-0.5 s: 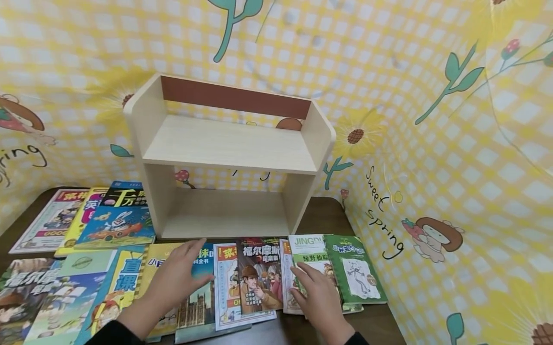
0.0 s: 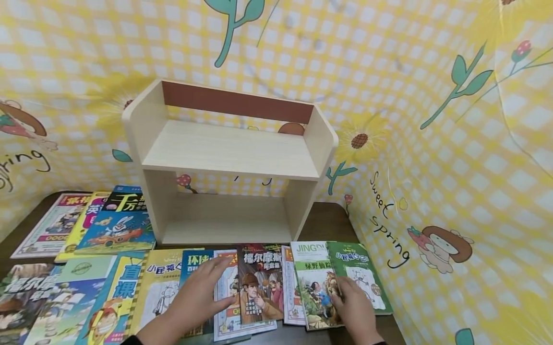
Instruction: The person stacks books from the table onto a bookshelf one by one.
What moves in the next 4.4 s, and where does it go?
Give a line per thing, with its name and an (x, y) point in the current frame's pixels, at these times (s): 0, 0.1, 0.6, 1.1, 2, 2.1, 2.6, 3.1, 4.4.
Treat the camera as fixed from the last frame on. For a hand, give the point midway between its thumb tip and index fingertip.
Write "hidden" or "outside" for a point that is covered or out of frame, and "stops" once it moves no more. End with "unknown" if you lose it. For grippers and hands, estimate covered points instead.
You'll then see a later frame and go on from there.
green Diary of a Wimpy Kid book: (359, 276) (359, 276) (356, 277) (357, 277) (357, 278) (357, 279) (356, 283) (336, 286) (234, 283)
left hand: (226, 276) (227, 277) (227, 283) (226, 283) (221, 287) (221, 287) (222, 287) (228, 291) (193, 265)
right hand: (323, 285) (333, 283) (355, 291) (359, 290) unknown

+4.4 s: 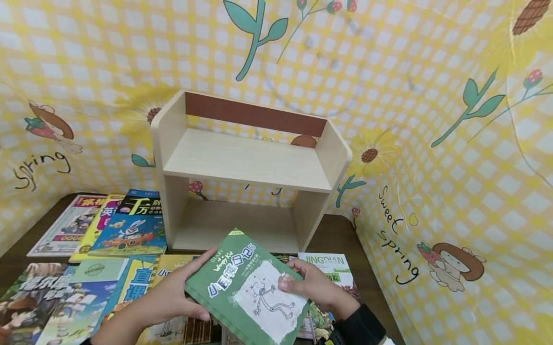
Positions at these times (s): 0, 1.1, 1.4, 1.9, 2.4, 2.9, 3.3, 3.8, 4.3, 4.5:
green Diary of a Wimpy Kid book: (249, 290) (250, 233) (242, 215) (244, 188) (249, 181) (249, 177) (250, 170) (252, 161) (254, 156) hidden
left hand: (208, 271) (203, 235) (195, 222) (203, 195) (210, 188) (214, 183) (217, 178) (218, 166) (222, 162) unknown
right hand: (271, 278) (288, 222) (279, 225) (272, 202) (275, 193) unknown

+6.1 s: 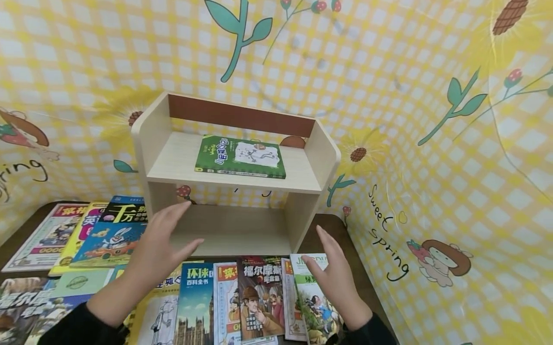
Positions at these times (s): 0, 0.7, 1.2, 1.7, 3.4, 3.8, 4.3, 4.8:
white and green Wizard of Oz book: (315, 297) (315, 297) (321, 297) (321, 296) hidden (308, 300) (281, 302) (252, 308)
left hand: (189, 222) (198, 269) (201, 280) (200, 288) (198, 292) (203, 294) (202, 292) (199, 294)
right hand: (301, 240) (321, 278) (326, 301) (331, 306) unknown

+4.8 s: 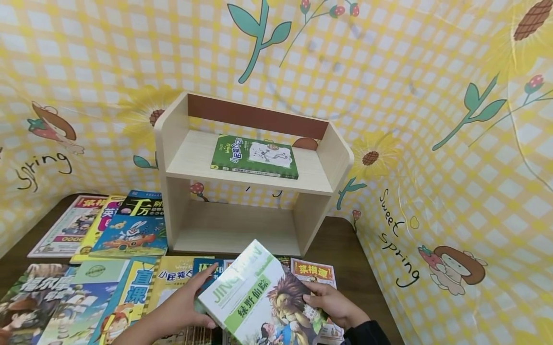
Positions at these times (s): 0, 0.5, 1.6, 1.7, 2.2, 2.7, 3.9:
white and green Wizard of Oz book: (264, 302) (254, 302) (244, 282) (241, 274) (233, 263) (234, 260) (238, 256)
left hand: (210, 288) (207, 292) (198, 279) (196, 275) (190, 270) (193, 265) (203, 262)
right hand: (291, 286) (281, 284) (278, 265) (277, 264) (266, 270) (266, 273) (265, 266)

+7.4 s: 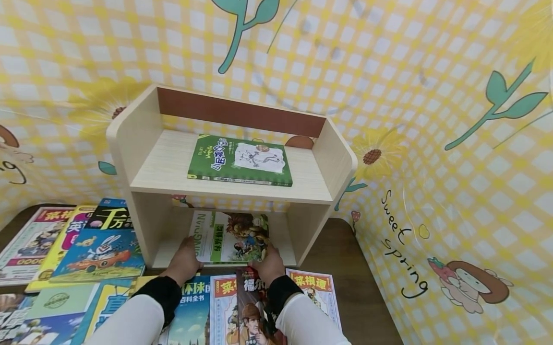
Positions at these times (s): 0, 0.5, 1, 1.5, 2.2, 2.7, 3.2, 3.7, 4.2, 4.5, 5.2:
white book with red title banner: (316, 302) (316, 302) (316, 302) (316, 302) (316, 302) (315, 317) (315, 316) (315, 316) (314, 315) (314, 315) (295, 320)
right hand: (251, 249) (251, 248) (257, 253) (294, 280) (323, 329) (318, 339) (321, 334) (321, 336) (324, 333) (329, 328) (312, 322)

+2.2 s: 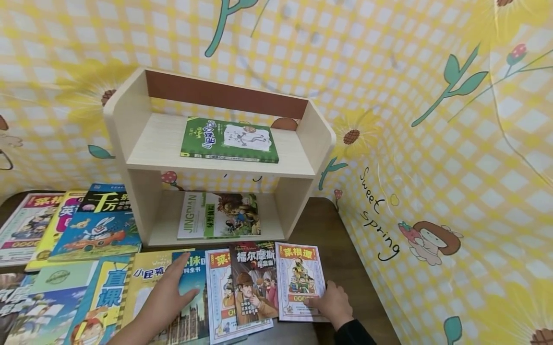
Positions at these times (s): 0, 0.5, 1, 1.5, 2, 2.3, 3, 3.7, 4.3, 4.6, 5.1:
white book with red title banner: (302, 282) (302, 281) (302, 281) (302, 281) (301, 280) (301, 280) (284, 285) (249, 296) (242, 298) (242, 292) (238, 286)
left hand: (189, 270) (187, 281) (189, 283) unknown
right hand: (309, 291) (305, 299) (308, 296) (308, 297) (310, 295) (314, 290) (300, 286) (270, 283) (264, 277) (262, 272) (259, 254)

